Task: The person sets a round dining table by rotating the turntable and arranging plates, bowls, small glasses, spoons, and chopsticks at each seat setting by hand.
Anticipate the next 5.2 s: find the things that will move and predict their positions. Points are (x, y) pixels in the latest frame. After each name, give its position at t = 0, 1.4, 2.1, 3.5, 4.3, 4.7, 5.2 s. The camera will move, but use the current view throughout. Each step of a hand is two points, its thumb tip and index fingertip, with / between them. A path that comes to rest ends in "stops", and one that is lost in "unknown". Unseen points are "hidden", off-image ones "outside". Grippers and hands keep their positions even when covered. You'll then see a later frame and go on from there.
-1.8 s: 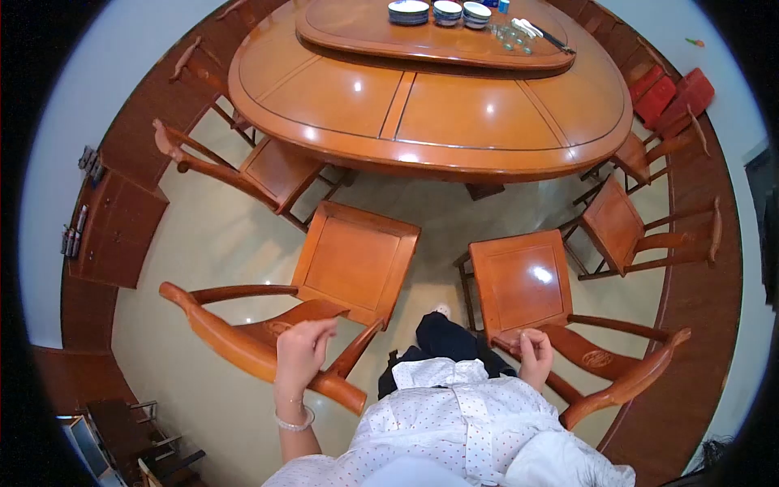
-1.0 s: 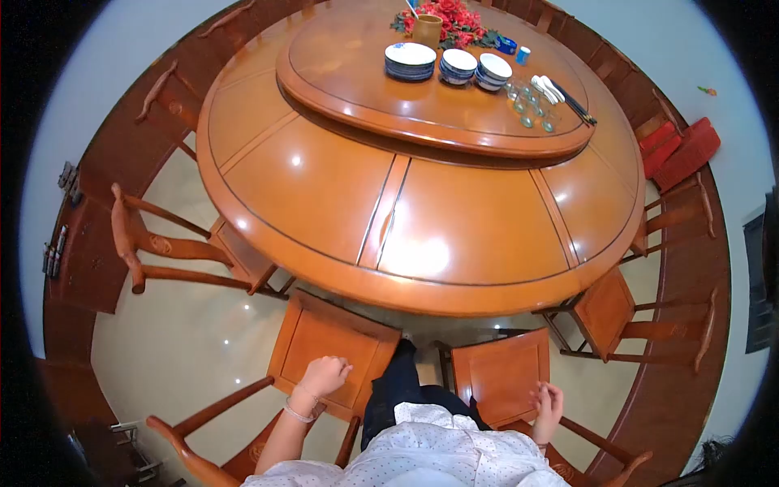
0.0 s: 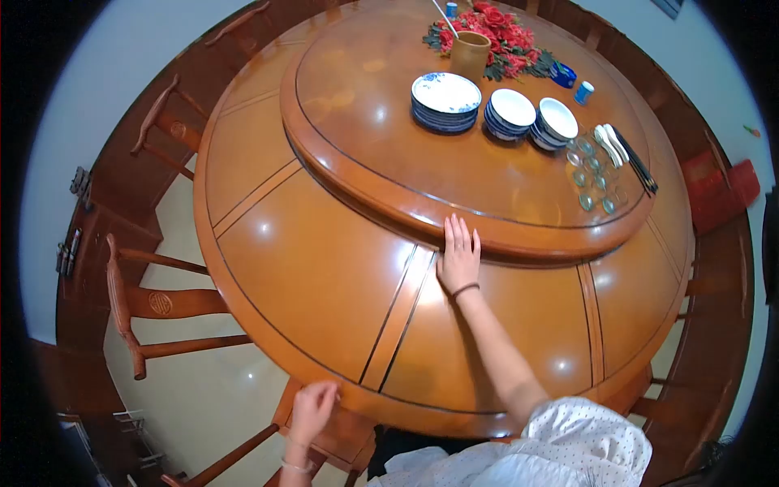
round wooden turntable: (465, 116) (455, 130) (455, 130) (485, 114) (495, 136) stops
blue and white plate: (446, 93) (450, 105) (378, 322) (462, 300) stops
white bowl with blue rim: (511, 110) (511, 110) (511, 110) (511, 110) (509, 103) (477, 213) (438, 305)
left hand: (334, 388)/(336, 388) (433, 111)/(428, 105) (362, 349)/(346, 336) (490, 172)/(484, 158) (499, 104)/(490, 95) (466, 229)/(448, 214) (430, 324)/(412, 309)
right hand: (445, 253)/(450, 221) (471, 122)/(482, 116) (410, 344)/(421, 322) (434, 228)/(441, 217) (513, 118)/(530, 115) (494, 232)/(507, 213) (456, 321)/(469, 299)

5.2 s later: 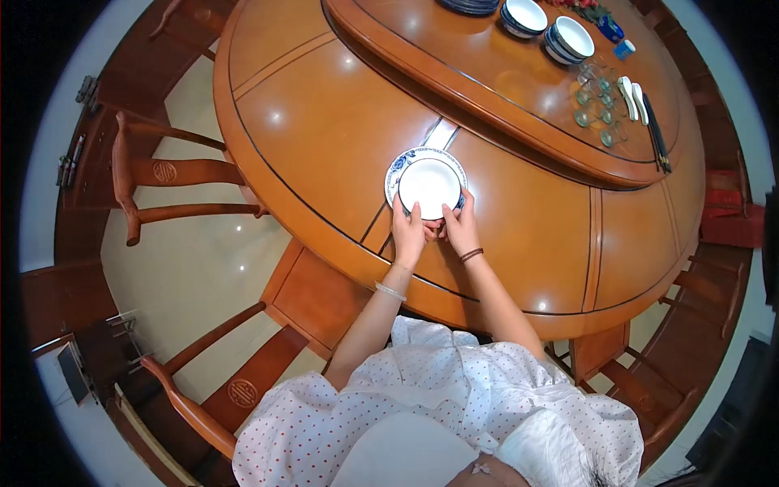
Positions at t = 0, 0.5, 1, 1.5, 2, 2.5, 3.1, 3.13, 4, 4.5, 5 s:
round wooden turntable: (517, 61) (518, 42) (535, 40) (530, 49) (530, 49) (530, 49) (537, 41) (538, 41) (543, 50) stops
small clear glass: (584, 117) (584, 117) (584, 117) (576, 97) (462, 177) (456, 192) (471, 184) (492, 194) stops
white ceramic spoon: (628, 96) (628, 96) (628, 96) (628, 96) (628, 96) (628, 96) (628, 96) (628, 96) (618, 86) (616, 106) (486, 207)
left hand: (418, 203)/(404, 189) (405, 194)/(384, 182) (522, 122)/(517, 104) (586, 109)/(574, 83) (475, 193)/(457, 164) (460, 209)/(448, 179) (523, 180)/(518, 146) (530, 178)/(527, 146) (588, 180)/(589, 160) (603, 179)/(601, 158) (518, 217)/(513, 218)
right hand: (444, 207)/(461, 189) (535, 160)/(547, 128) (523, 144)/(542, 121) (561, 136)/(558, 132) (478, 184)/(479, 150) (463, 206)/(469, 174) (554, 161)/(572, 135) (554, 161)/(572, 135) (631, 102)/(634, 108) (630, 135)/(625, 135) (519, 246)/(512, 240)

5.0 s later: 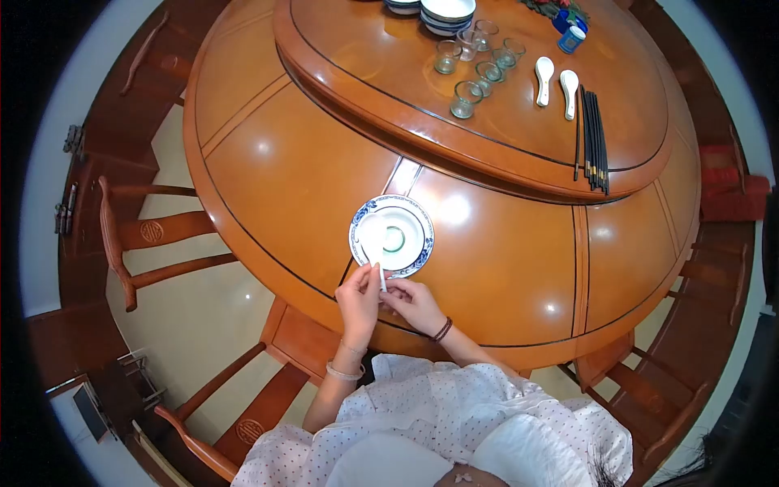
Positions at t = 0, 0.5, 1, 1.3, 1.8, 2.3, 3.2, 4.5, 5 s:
round wooden turntable: (475, 61) (475, 61) (475, 61) (475, 61) (475, 61) (475, 61) (475, 61) (475, 61) (478, 76)
white ceramic spoon: (375, 253) (373, 237) (376, 253) stops
pair of black chopsticks: (579, 134) (579, 134) (579, 134) (580, 130) (586, 125) (587, 123) (421, 261) (413, 263) (415, 264)
left hand: (378, 266)/(380, 265) (373, 262)/(368, 267) (384, 252)/(370, 249) (492, 225)/(487, 213) (558, 257)/(559, 245) (536, 252)/(534, 242) (412, 295)/(420, 292) (397, 282)/(410, 284) (331, 312)/(335, 310)
right hand: (387, 290)/(383, 285) (579, 186)/(582, 187) (574, 159)/(587, 165) (574, 166)/(585, 171) (588, 161)/(588, 165) (593, 158)/(594, 162) (450, 289)/(444, 292) (412, 265)/(413, 276) (468, 194)/(469, 162)

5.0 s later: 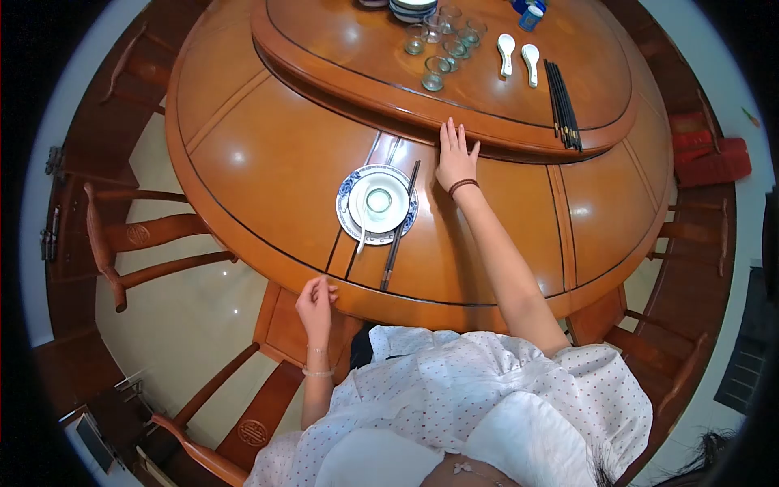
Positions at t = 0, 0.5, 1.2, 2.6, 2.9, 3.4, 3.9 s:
round wooden turntable: (447, 46) (437, 48) (486, 39) (470, 51) stops
blue and white plate: outside outside outside (415, 23) (418, 30) (426, 37) (490, 158)
left hand: (325, 280)/(329, 278) (288, 324)/(293, 320) (410, 260)/(418, 259) (414, 32)/(385, 42) (409, 35)/(385, 37) (416, 51)/(409, 45) (483, 190)/(456, 178)
right hand: (447, 154)/(445, 124) (463, 161)/(456, 131) (530, 175)/(522, 146) (444, 54)/(448, 44) (431, 44)/(444, 43) (440, 48)/(452, 47) (506, 185)/(516, 170)

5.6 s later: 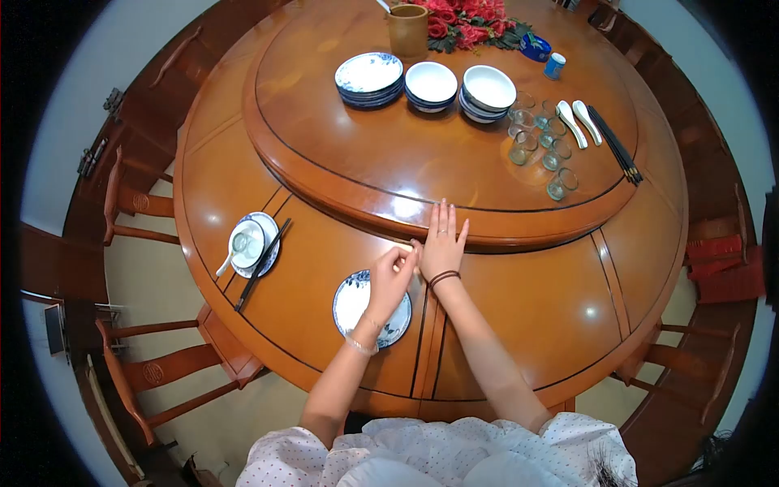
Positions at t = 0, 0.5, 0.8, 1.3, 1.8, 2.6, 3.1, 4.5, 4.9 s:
white bowl with blue rim: (488, 88) (475, 80) (464, 77) (442, 77) (380, 309) (381, 320) stops
small clear glass: (561, 185) (561, 185) (561, 185) (561, 185) (561, 185) (561, 185) (508, 175) (378, 322) (378, 319)
left hand: (414, 252)/(412, 262) (465, 89)/(442, 88) (460, 82)/(445, 84) (428, 92)/(419, 80) (368, 329)/(348, 313) (372, 342)/(348, 329) (395, 339)/(379, 324) (390, 338)/(360, 316) (388, 339)/(362, 317)
right hand: (416, 238)/(440, 206) (373, 234)/(371, 213) (419, 187)/(420, 187) (446, 154)/(444, 163) (410, 324)/(416, 295) (421, 316)/(436, 290) (491, 182)/(528, 162) (452, 286)/(462, 246) (463, 260)/(468, 231)

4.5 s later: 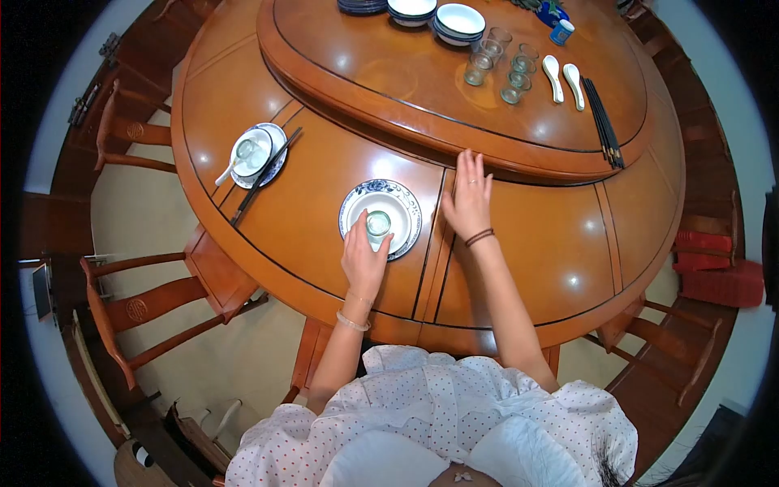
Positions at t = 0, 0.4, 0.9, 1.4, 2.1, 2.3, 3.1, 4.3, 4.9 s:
round wooden turntable: (460, 55) (459, 57) (475, 44) (525, 57) stops
white ceramic spoon: (573, 83) (573, 83) (573, 83) (573, 83) (555, 71) (554, 71) (558, 144) (360, 218) (351, 236)
pair of black chopsticks: hidden hidden hidden hidden (574, 107) (574, 107) (567, 109) (430, 208) (415, 221)
left hand: (390, 236)/(364, 212) (388, 238)/(365, 213) (392, 238)/(370, 215) (513, 186)/(517, 181) (555, 93)/(539, 81) (551, 92)/(539, 87) (544, 175)/(539, 169) (368, 262)/(359, 251) (353, 258)/(346, 243)
right hand: (452, 192)/(464, 154) (462, 174)/(469, 148) (439, 168)/(443, 141) (492, 150)/(493, 149) (564, 137)/(575, 135) (565, 135)/(577, 133) (571, 136)/(578, 139) (445, 261)/(438, 252) (413, 255)/(408, 254)

